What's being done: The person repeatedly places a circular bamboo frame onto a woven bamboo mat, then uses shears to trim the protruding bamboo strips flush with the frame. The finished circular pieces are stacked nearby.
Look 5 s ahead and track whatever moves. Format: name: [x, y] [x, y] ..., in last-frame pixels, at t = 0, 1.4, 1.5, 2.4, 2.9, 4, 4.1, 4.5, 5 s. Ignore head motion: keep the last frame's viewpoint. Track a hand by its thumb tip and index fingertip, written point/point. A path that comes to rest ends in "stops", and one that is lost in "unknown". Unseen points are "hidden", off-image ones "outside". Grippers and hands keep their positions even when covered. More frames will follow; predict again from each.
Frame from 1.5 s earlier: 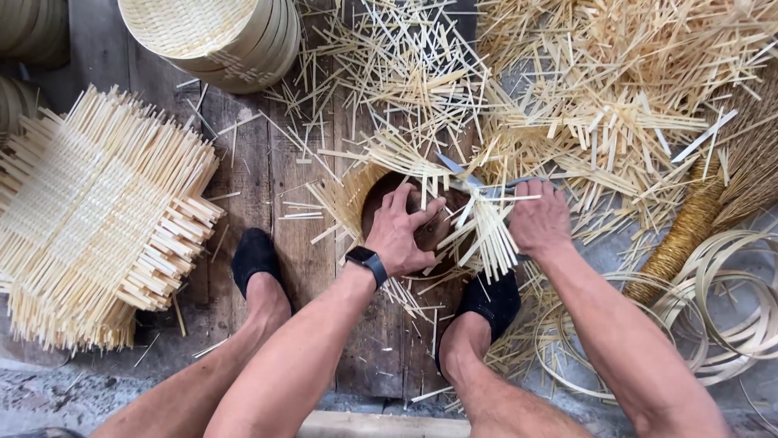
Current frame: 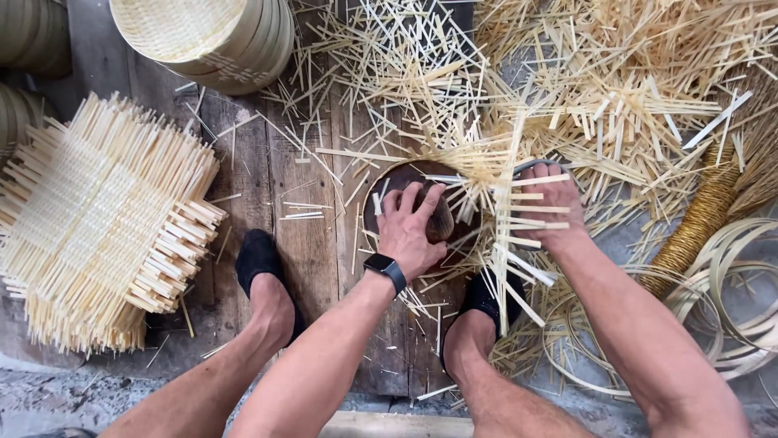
grey metal shears: [501, 183] [524, 176] [531, 176] [601, 170] stops
round dark wooden mold: [422, 218] [420, 227] [421, 224] [434, 232] [432, 238] [469, 225] [468, 220] [538, 239] [535, 242]
round woven bamboo tray: [422, 218] [420, 226] [421, 223] [435, 231] [432, 238] [460, 194] [460, 187] [408, 199] [400, 179]
bunch of bamboo offcuts: [504, 201] [540, 192] [586, 138] [602, 58] stops
left hand: [440, 247]/[435, 182] [405, 266]/[451, 235] [420, 270]/[450, 221] [440, 168]/[423, 174] [386, 214]/[378, 211] [446, 210]/[440, 191] [441, 199]/[443, 187] [349, 218]/[359, 211] [357, 226]/[383, 233]
right hand: [523, 198]/[535, 184] [544, 171]/[539, 180] [579, 153]/[572, 165] [483, 216]/[488, 219] [483, 240]/[486, 242] [450, 250]/[490, 211] [454, 252]/[489, 212] [560, 265]/[547, 212] [563, 266]/[559, 223]

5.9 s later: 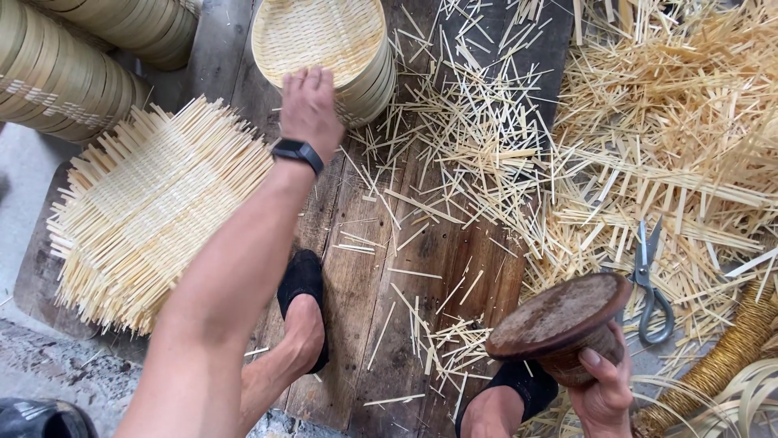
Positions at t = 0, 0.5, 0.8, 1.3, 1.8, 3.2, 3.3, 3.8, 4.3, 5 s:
round dark wooden mold: [563, 325] [458, 254] [470, 256] [469, 262] hidden hidden hidden hidden hidden hidden
round woven bamboo tray: [319, 36] [329, 53] stops
woven bamboo mat: [158, 207] [158, 207] [172, 200] [133, 164] [462, 248] [466, 245] [467, 247] [473, 270] stops
thin bamboo hoop: hidden hidden hidden hidden hidden outside outside [644, 346] [532, 391] [501, 286]
left hand: [318, 97]/[330, 75] [389, 237]/[391, 219] [219, 228]/[240, 214] [146, 171]/[146, 175] [444, 352]/[466, 345] [435, 319]/[469, 274] [435, 320]/[471, 273] [575, 248]/[586, 208] [496, 218]/[529, 269] [411, 191]/[441, 201]
right hand: [593, 353]/[591, 313] [509, 278]/[501, 273] [528, 305]/[517, 304] [533, 308]/[523, 303] [542, 297]/[536, 286] outside outside outside [525, 293]/[521, 273] [634, 256]/[594, 251]

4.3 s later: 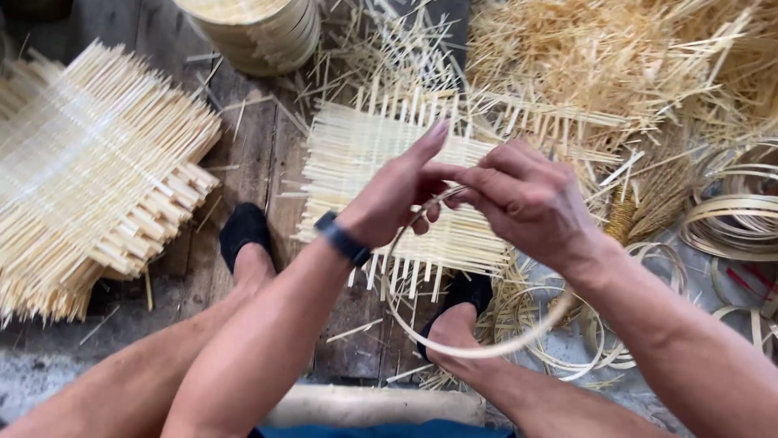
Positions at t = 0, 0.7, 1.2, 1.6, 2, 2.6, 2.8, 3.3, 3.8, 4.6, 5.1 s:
woven bamboo mat: [407, 189] [407, 189] [407, 189] [407, 189] [407, 191] [404, 193] [404, 189] [415, 177] [413, 188] [405, 201] [425, 144]
thin bamboo hoop: [477, 273] [438, 200] [421, 201] [399, 196] [401, 195] [403, 195] [405, 194] [417, 195] [412, 207] [404, 207] [430, 149]
left hand: [431, 128]/[461, 175] [348, 117]/[376, 127] [371, 130]/[355, 156] [339, 172]/[338, 167] [343, 191]/[338, 187] [350, 191]/[342, 189] [348, 186]/[345, 184] [406, 153]/[408, 127] [413, 148]/[414, 148] [406, 140]/[399, 156] [426, 146]/[408, 131]
right hand: [461, 193]/[457, 176] [535, 155]/[506, 160] [506, 158]/[504, 195] [451, 200]/[457, 188] [458, 199]/[461, 190] [458, 196]/[464, 192] [460, 201]/[463, 197] [378, 254]/[397, 197] [418, 172]/[422, 149] [442, 157]/[432, 159] [573, 194]/[576, 206]

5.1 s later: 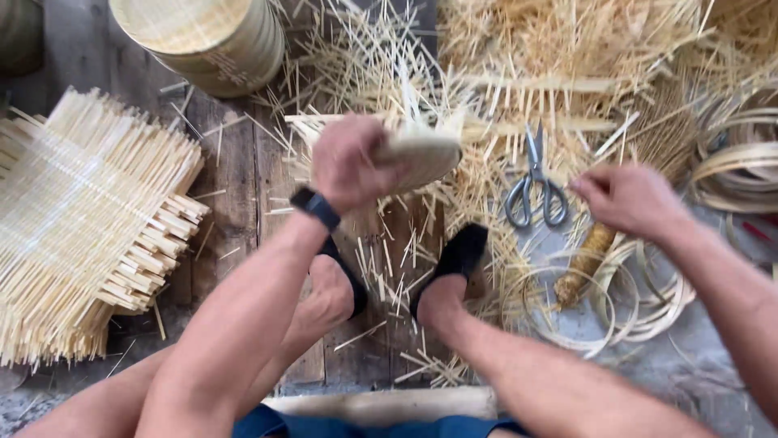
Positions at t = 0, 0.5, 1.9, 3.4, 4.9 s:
grey metal shears: [536, 178] [534, 185] [483, 237] [484, 207] [473, 206]
round dark wooden mold: hidden [384, 211] [419, 210] [412, 211] [400, 218]
woven bamboo mat: [401, 158] [382, 210] [416, 213] [412, 209] [400, 216]
thin bamboo hoop: [407, 162] hidden hidden hidden [401, 217]
left hand: [404, 159]/[382, 148] [372, 241]/[360, 218] [436, 235]/[421, 184] [444, 225]/[396, 182] [418, 247]/[423, 199]
right hand: [566, 185]/[572, 196] [517, 222]/[548, 208] [476, 258]/[497, 243] [484, 228]/[508, 211] [487, 225]/[496, 214]

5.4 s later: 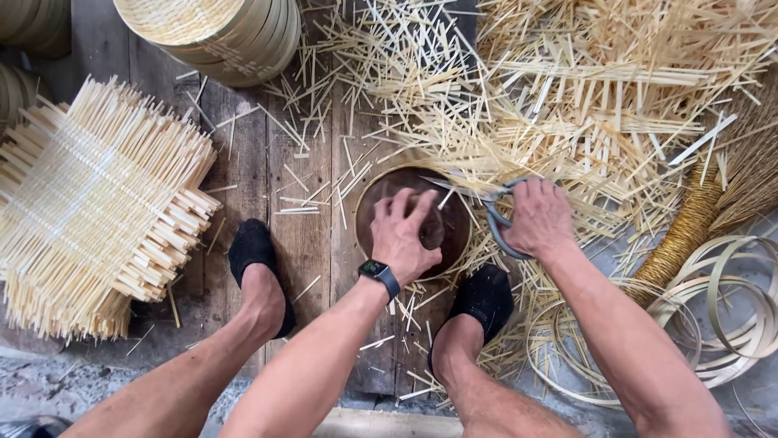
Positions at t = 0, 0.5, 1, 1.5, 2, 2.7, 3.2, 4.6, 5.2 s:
grey metal shears: [492, 198] [482, 200] [484, 199] [582, 209] [620, 174] [560, 161] stops
round dark wooden mold: [413, 223] [412, 223] [411, 232] [414, 236] [407, 244] [415, 248] [417, 240] [440, 222] [520, 246]
woven bamboo mat: [413, 221] [412, 222] [411, 232] [414, 236] [409, 243] [417, 248] [418, 239] [433, 202] [378, 210]
thin bamboo hoop: [413, 221] [412, 222] [411, 232] [414, 236] [409, 243] [417, 248] [418, 239] [434, 204] [378, 210]
bunch of bamboo offcuts: [608, 80] [608, 80] [608, 80] [608, 80] [632, 64] hidden hidden hidden hidden
left hand: [434, 257]/[432, 192] [430, 255]/[435, 194] [406, 271]/[445, 233] [403, 197]/[377, 176] [406, 211]/[394, 188] [440, 188]/[429, 189] [370, 208]/[364, 209] [414, 233]/[405, 201] [339, 164]/[329, 174]
right hand: [496, 218]/[524, 194] [504, 217]/[517, 185] [515, 205]/[523, 204] [575, 231]/[596, 233] [608, 177]/[638, 176] [469, 237]/[470, 238] [464, 255]/[469, 252] [414, 255]/[464, 206] [539, 272]/[545, 234]

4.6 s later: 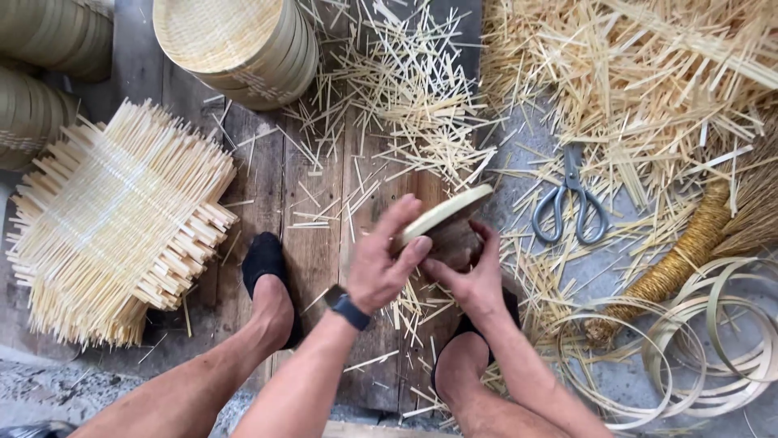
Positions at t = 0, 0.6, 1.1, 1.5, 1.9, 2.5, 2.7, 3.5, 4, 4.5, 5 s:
round dark wooden mold: [450, 235] [528, 262] [527, 267] [522, 266] [525, 265] [405, 216] [411, 215] [413, 220] hidden hidden hidden
woven bamboo mat: [445, 212] [389, 222] [424, 197] [209, 4] [210, 3] [228, 11] stops
thin bamboo hoop: [445, 214] [389, 222] [424, 197] [209, 4] [210, 3] [228, 11] stops
woven bamboo mat: [119, 217] [119, 217] [119, 217] [119, 217] [119, 217] [119, 217] [119, 217] outside [422, 217] [418, 211] [416, 208]
left hand: [425, 242]/[417, 211] [354, 175]/[344, 185] [381, 249]/[401, 233] [179, 60]/[210, 53] [186, 67]/[210, 61] [352, 214]/[349, 195] [215, 220]/[221, 193] outside [420, 310]/[426, 281] [383, 246]/[351, 208] [400, 288]/[422, 231]
right hand: [424, 265]/[474, 220] [546, 288]/[553, 251] [546, 288]/[555, 250] [543, 288]/[553, 254] [540, 287]/[557, 253] [448, 219]/[438, 215] [464, 236]/[450, 240] [478, 253]/[469, 253] [523, 226]/[503, 220] [503, 229]/[485, 237] [510, 224]/[493, 232]

